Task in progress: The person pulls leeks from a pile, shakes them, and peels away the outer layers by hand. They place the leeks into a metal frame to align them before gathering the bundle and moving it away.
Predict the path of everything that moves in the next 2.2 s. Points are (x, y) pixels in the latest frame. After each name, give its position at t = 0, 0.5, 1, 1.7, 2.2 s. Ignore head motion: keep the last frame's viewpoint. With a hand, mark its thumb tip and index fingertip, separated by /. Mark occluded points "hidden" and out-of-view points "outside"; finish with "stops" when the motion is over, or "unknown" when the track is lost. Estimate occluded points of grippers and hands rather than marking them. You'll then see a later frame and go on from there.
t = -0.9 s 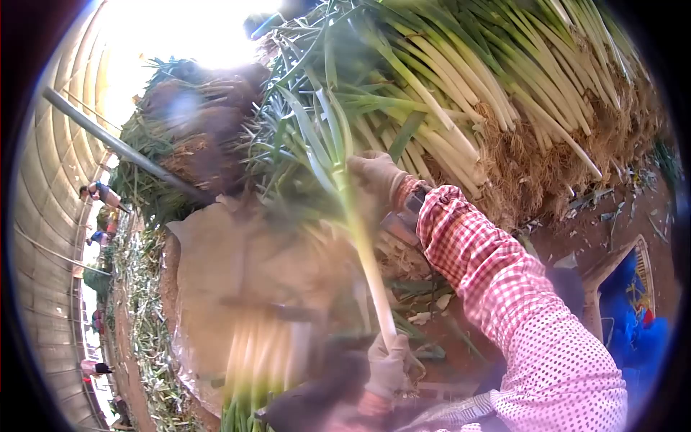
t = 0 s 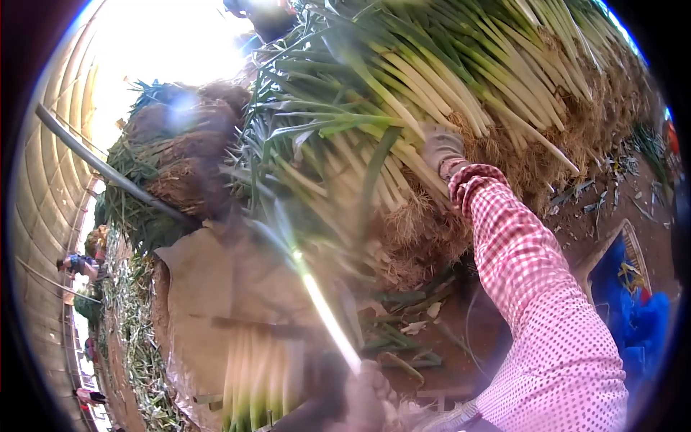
peeled white leek with green leaves: (303, 272) (305, 283) (294, 339) (332, 346) (333, 344)
long leek with green leaves and roots: (388, 98) (327, 272) (315, 339) (331, 349) (326, 348)
left hand: (369, 362)/(376, 369) (371, 350)/(377, 342) (378, 361)/(393, 356) (386, 347)/(390, 341) (377, 347)/(381, 338)
right hand: (420, 139)/(428, 139) (373, 354)/(381, 339) (373, 383)/(375, 361) (390, 394)/(389, 370) (407, 377)/(412, 385)

